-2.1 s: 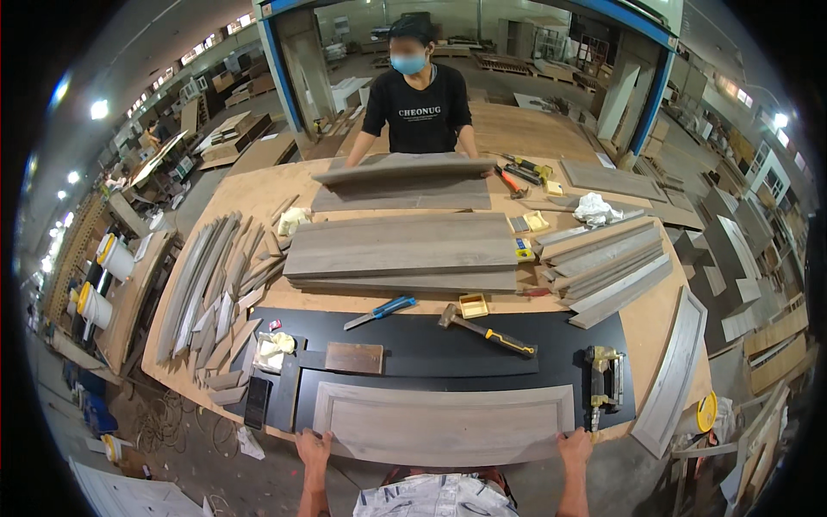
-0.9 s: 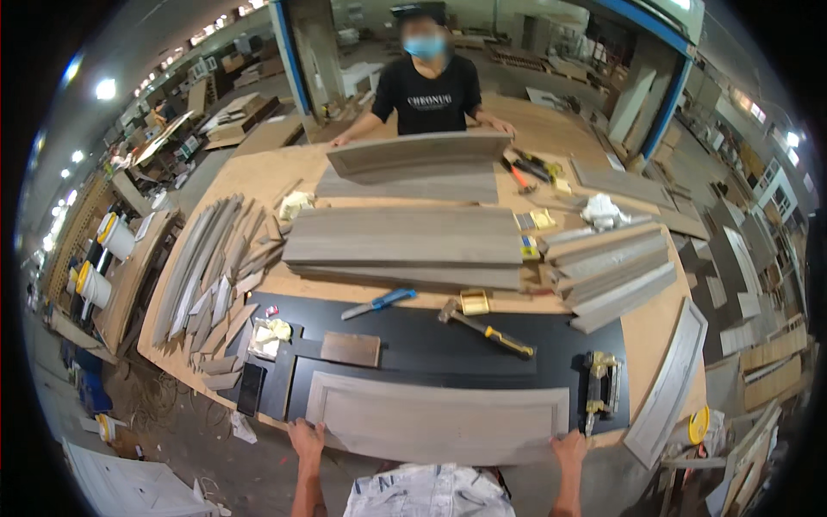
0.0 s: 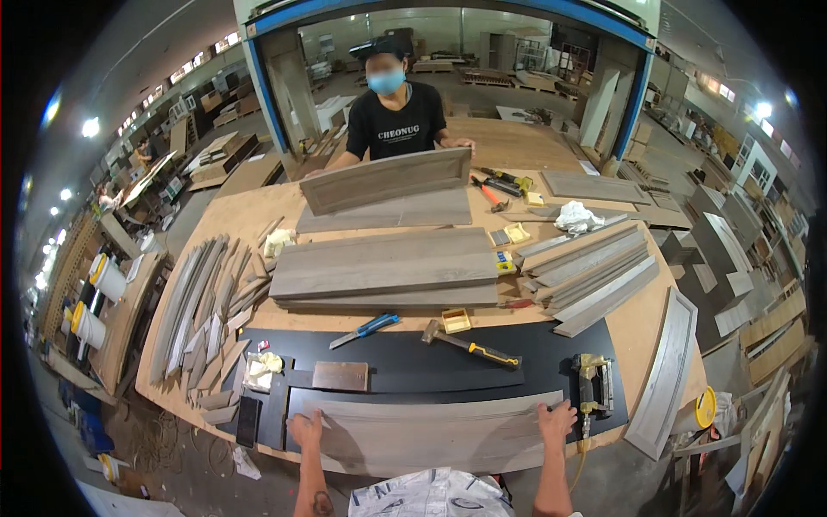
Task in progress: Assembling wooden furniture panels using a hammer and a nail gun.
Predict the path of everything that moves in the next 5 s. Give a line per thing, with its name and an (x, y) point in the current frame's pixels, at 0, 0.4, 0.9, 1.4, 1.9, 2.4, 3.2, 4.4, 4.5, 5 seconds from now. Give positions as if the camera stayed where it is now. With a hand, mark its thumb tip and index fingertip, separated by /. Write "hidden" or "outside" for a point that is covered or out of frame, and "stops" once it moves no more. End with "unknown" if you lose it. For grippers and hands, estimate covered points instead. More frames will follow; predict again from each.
grey framed wooden door panel: (433, 433) (434, 431) (412, 425) (425, 444) (434, 443) (454, 441) (435, 446) (406, 452) (410, 446) (438, 437)
left hand: (318, 410)/(304, 418) (260, 411)/(268, 416) (277, 406)/(276, 399) (318, 439)/(301, 437) (398, 431)/(389, 418) (529, 410)/(533, 388) (310, 446)/(292, 447) (319, 464)/(305, 462) (323, 455)/(307, 451) (324, 442)/(312, 440)
right hand: (542, 406)/(569, 402) (596, 409)/(599, 410) (593, 411)/(592, 404) (562, 426)/(582, 415) (551, 447)/(567, 439) (540, 466)/(549, 459) (526, 428)/(543, 406) (361, 423)/(365, 404) (394, 428)/(398, 408) (558, 428)/(578, 416)

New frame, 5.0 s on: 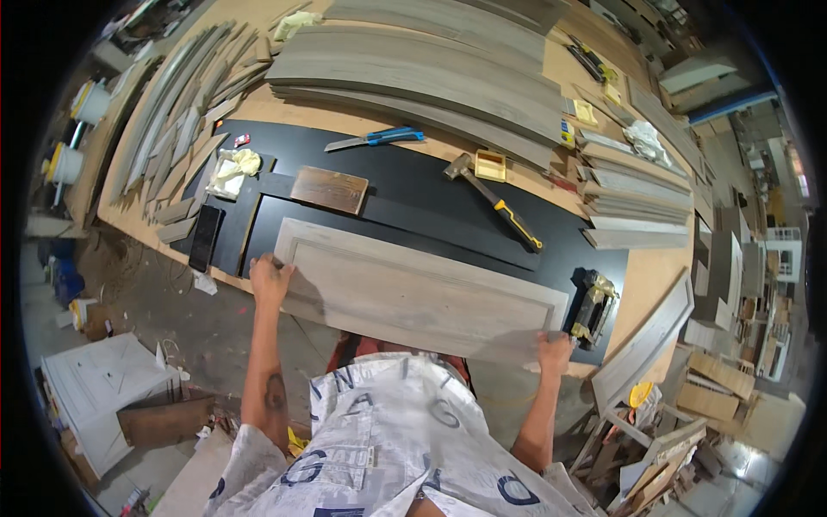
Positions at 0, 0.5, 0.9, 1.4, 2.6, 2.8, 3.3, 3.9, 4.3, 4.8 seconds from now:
grey framed wooden door panel: (420, 292) (414, 294) (448, 307) (473, 324) (390, 269) (423, 298) (426, 294) (433, 296) (425, 295) (423, 291)
left hand: (288, 268)/(276, 263) (305, 232)/(293, 216) (402, 277)/(400, 253) (508, 298)/(502, 271) (171, 290)/(186, 259) (291, 300)/(302, 303) (302, 289)/(293, 290) (300, 251)/(286, 248) (305, 273)/(291, 269) (304, 277)/(288, 270)
right hand: (539, 333)/(561, 331) (507, 235)/(523, 211) (526, 366)/(542, 361) (497, 361)/(481, 358) (566, 296)/(545, 281) (570, 297)/(559, 305) (547, 321)/(566, 309) (538, 334)/(556, 338) (543, 338)/(557, 340) (544, 336)/(568, 338)

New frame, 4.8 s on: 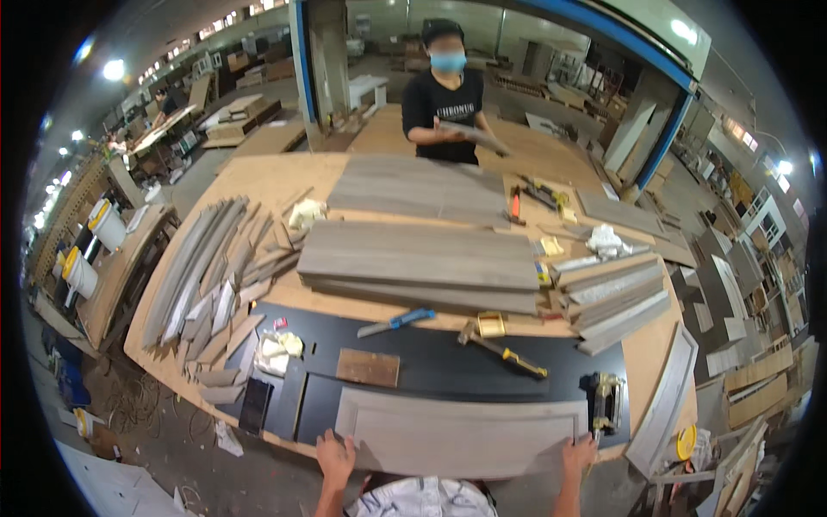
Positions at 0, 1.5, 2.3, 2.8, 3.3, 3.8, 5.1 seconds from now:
hammer with yellow and black handle: (501, 352) (496, 491) (438, 451) (430, 448) (431, 458) (424, 487) (428, 487)
rectangular brown-yellow wooden block: (370, 367) (358, 397) (389, 438) (386, 436) (383, 436) (387, 436) (379, 436)
left hand: (351, 442)/(335, 437) (386, 420)/(402, 399) (407, 460)/(401, 440) (365, 427)/(346, 414) (362, 438)/(342, 435) (360, 437)/(342, 436) (355, 447)/(343, 443)
right hand: (571, 442)/(592, 434) (492, 495)/(501, 489) (432, 445)/(443, 445) (420, 441)/(434, 444) (428, 454)/(439, 456) (434, 466)/(434, 474) (432, 469)/(434, 478)

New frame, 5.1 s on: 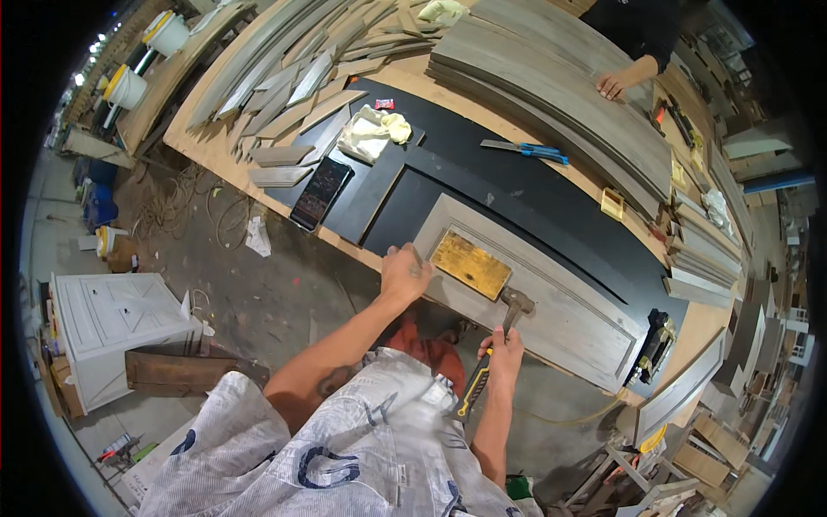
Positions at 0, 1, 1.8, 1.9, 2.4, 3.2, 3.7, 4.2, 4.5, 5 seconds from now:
grey framed wooden door panel: (536, 300) (524, 310) (534, 308) (530, 304) (530, 304) (534, 299) (531, 300) (530, 301) (533, 298) (513, 298)
hammer with yellow and black handle: (495, 346) (465, 242) (522, 342) (524, 340) (529, 348) (515, 330) (507, 326) (523, 323) (496, 296) (556, 261)
rectangular brown-yellow wooden block: (470, 265) (447, 274) (473, 267) (488, 271) (486, 262) (476, 260) (475, 259) (471, 260) (463, 250) (531, 211)
left hand: (427, 270)/(412, 261) (422, 287)/(407, 267) (443, 234)/(433, 211) (459, 264)/(457, 232) (465, 273)/(471, 242) (457, 239)/(429, 213) (456, 237)/(428, 211) (449, 233)/(428, 202) (424, 228)/(417, 208) (417, 272)/(400, 255)
right hand: (500, 326)/(497, 337) (437, 246)/(439, 241) (516, 334)/(520, 335) (517, 332)/(521, 333) (528, 336)/(528, 339) (515, 311)/(512, 319) (512, 310)/(507, 319) (513, 311)/(522, 315) (474, 289)/(484, 271) (537, 251)/(547, 238)

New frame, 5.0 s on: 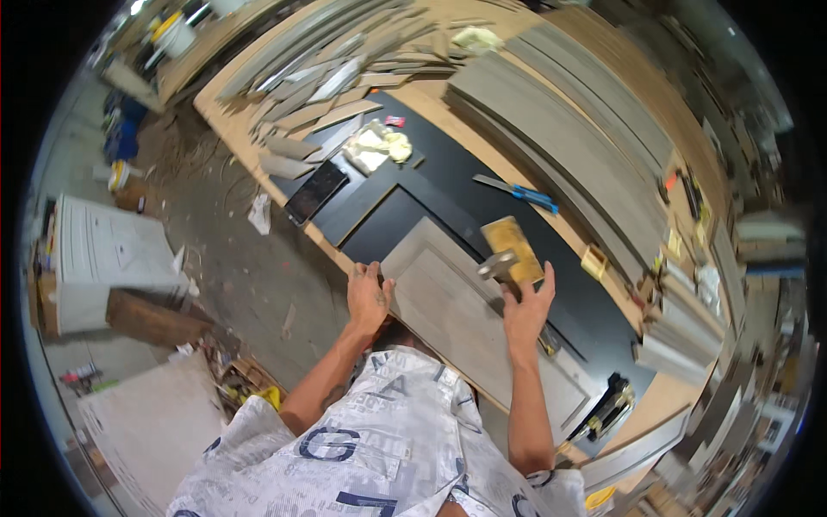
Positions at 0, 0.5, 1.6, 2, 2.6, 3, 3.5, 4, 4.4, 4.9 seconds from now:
grey framed wooden door panel: (478, 330) (482, 336) (484, 335) (489, 333) (495, 337) (491, 328) (491, 320) (486, 325) (481, 331) (474, 330)
hammer with yellow and black handle: (521, 304) (432, 236) (442, 235) (443, 229) (442, 238) (509, 288) (502, 297) (496, 305) (491, 311) (481, 300)
rectangular brown-yellow wooden block: (512, 251) (547, 226) stops
left hand: (389, 284)/(377, 264) (394, 294)/(380, 276) (398, 292)/(384, 272) (405, 293)/(391, 268) (409, 292)/(395, 274) (416, 285)/(407, 263) (441, 244)/(434, 225) (428, 254)/(418, 241) (421, 250)/(420, 233) (422, 249)/(421, 233)
right hand: (505, 290)/(517, 280) (396, 242)/(399, 237) (409, 237)/(410, 238) (412, 235)/(411, 232) (410, 252)/(409, 248) (486, 274)/(501, 273) (570, 396)/(577, 397) (561, 391)/(565, 390) (466, 289)/(473, 291) (456, 280)/(462, 283)

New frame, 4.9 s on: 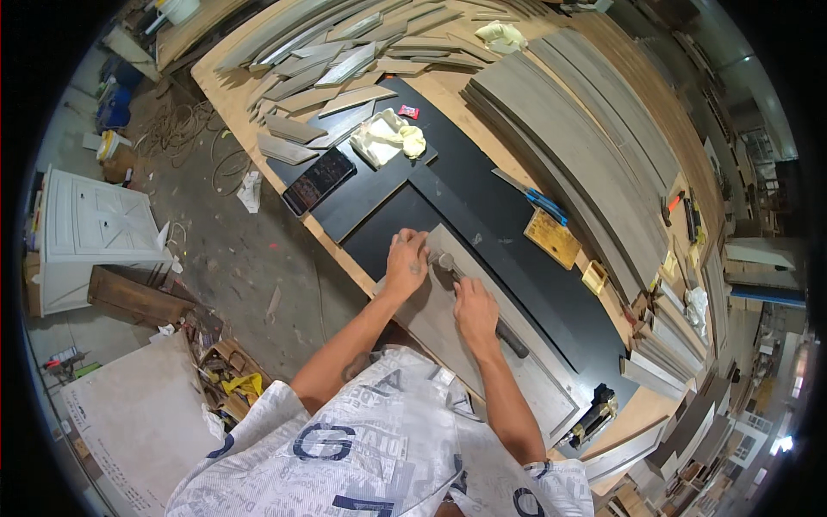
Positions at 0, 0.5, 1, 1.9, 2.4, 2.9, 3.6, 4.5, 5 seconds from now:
grey framed wooden door panel: (468, 333) (471, 336) (468, 334) (467, 327) (467, 327) (466, 325) (474, 337) (494, 356) (532, 344)
hammer with yellow and black handle: (481, 308) (488, 298) (485, 316) (483, 288) (477, 277) (489, 302) (476, 297) (529, 423) (532, 450)
left hand: (424, 250)/(424, 234) (426, 250)/(427, 236) (428, 250)/(428, 236) (432, 251)/(430, 238) (432, 250)/(430, 238) (426, 250)/(430, 235) (425, 261)/(419, 240) (436, 272)/(449, 252) (463, 279)/(488, 265)
right hand: (457, 286)/(462, 289) (472, 277)/(476, 280) (463, 291)/(468, 295) (472, 278)/(474, 270) (461, 260)/(466, 261) (465, 289)/(470, 286) (461, 277)/(465, 275) (528, 409)/(523, 420) (551, 436)/(541, 441)

